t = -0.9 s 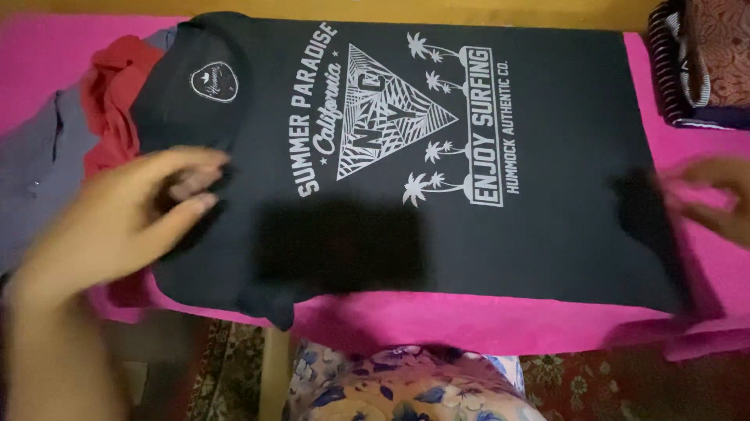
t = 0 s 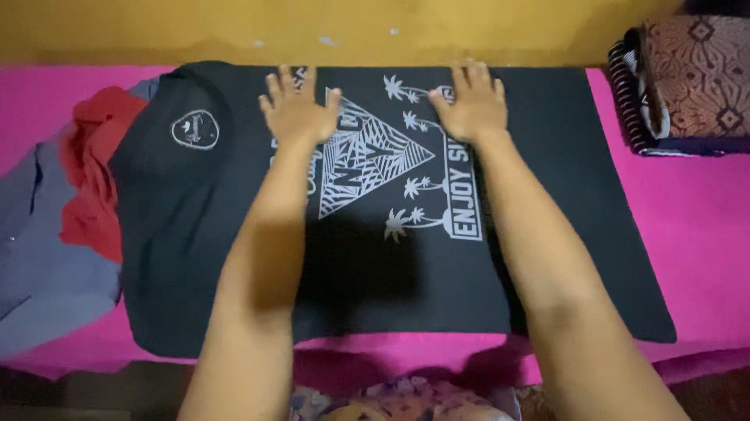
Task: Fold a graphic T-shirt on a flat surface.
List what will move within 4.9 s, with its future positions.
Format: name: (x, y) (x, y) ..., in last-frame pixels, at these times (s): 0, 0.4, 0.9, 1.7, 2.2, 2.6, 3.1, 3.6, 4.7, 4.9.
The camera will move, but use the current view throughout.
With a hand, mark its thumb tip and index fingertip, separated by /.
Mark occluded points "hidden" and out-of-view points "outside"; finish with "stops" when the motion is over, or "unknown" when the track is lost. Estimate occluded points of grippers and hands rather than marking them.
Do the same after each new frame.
left hand: (336, 92)/(308, 64) (256, 89)/(228, 68) (252, 88)/(220, 65) (360, 88)/(347, 56) (314, 72)/(284, 48) (261, 75)/(227, 55) (264, 76)/(225, 59) (267, 75)/(229, 58) (253, 79)/(215, 61) (251, 79)/(212, 61)
right hand: (431, 94)/(456, 60) (543, 84)/(572, 62) (567, 71)/(583, 72) (385, 76)/(413, 47) (425, 72)/(459, 42) (517, 73)/(556, 52) (476, 67)/(510, 48) (337, 70)/(371, 45) (454, 75)/(489, 48) (507, 75)/(546, 51)

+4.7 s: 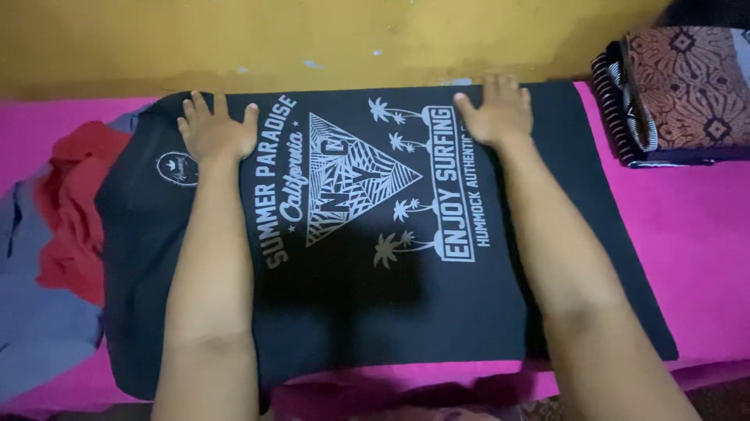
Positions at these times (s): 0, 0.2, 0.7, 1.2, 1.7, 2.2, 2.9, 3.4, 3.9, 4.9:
left hand: (253, 107)/(215, 90) (251, 107)/(211, 90) (271, 107)/(225, 83) (357, 131)/(333, 93) (265, 109)/(234, 88) (236, 117)/(210, 96) (240, 117)/(215, 99) (241, 114)/(215, 94) (242, 115)/(215, 93) (351, 130)/(322, 97)
right hand: (455, 96)/(488, 68) (508, 94)/(545, 69) (525, 99)/(567, 71) (441, 128)/(458, 88) (532, 97)/(567, 71) (548, 104)/(581, 79) (347, 126)/(375, 90) (404, 127)/(433, 88) (525, 117)/(563, 88) (530, 116)/(568, 88)

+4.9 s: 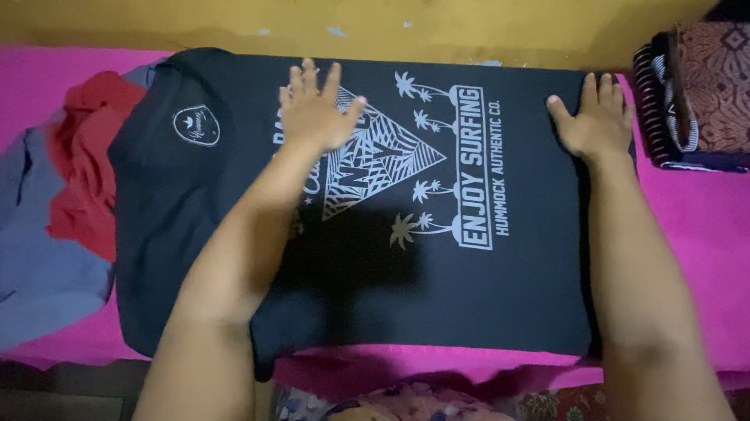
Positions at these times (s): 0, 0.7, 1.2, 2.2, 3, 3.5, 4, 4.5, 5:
left hand: (362, 99)/(333, 61) (272, 84)/(242, 58) (273, 83)/(243, 57) (394, 120)/(355, 68) (341, 143)/(317, 97) (297, 134)/(261, 95) (297, 135)/(261, 96) (293, 133)/(258, 93) (347, 154)/(310, 107)
right hand: (551, 100)/(595, 72) (461, 109)/(500, 77) (384, 144)/(419, 99) (554, 137)/(606, 106) (559, 139)/(608, 106) (507, 133)/(553, 100) (386, 176)/(419, 122) (536, 174)/(588, 130) (564, 171)/(615, 136)

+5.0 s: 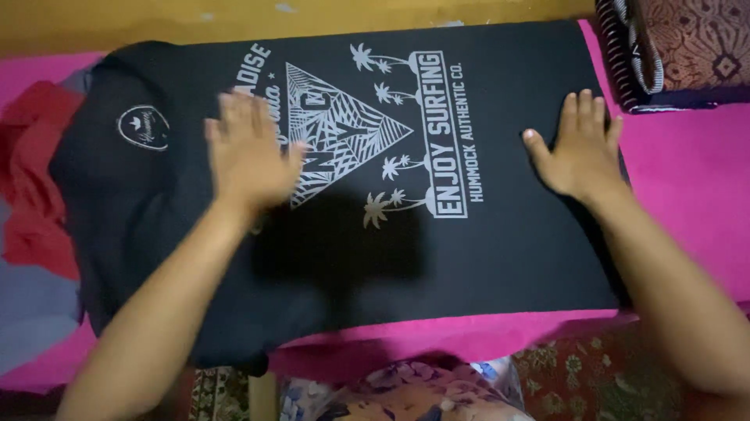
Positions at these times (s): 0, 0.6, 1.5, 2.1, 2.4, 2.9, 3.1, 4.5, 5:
left hand: (302, 142)/(257, 97) (381, 173)/(376, 127) (249, 182)/(224, 143) (376, 210)/(368, 162) (338, 231)/(329, 179) (252, 241)/(218, 189) (254, 243)/(219, 193) (248, 246)/(216, 197) (371, 291)/(357, 224)
right hand: (526, 134)/(573, 92) (401, 168)/(411, 119) (524, 157)/(563, 115) (383, 202)/(396, 151) (424, 222)/(446, 163) (537, 212)/(580, 163) (530, 217)/(574, 172) (534, 248)/(583, 202) (559, 237)/(605, 197)

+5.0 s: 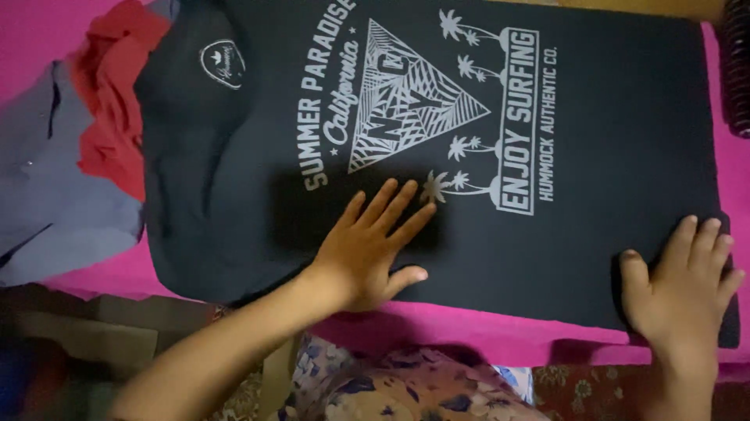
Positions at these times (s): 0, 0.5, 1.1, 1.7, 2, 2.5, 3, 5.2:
left hand: (421, 269)/(421, 197) (309, 198)/(292, 134) (398, 167)/(384, 96) (396, 127)/(386, 74) (330, 117)/(313, 66) (369, 170)/(349, 108) (407, 248)/(409, 182) (133, 221)/(153, 216)
right hand: (632, 255)/(702, 222) (637, 257)/(705, 222) (487, 210)/(506, 140) (527, 148)/(566, 94) (627, 159)/(683, 109) (603, 189)/(666, 143) (470, 254)/(507, 190) (733, 284)/(722, 273)

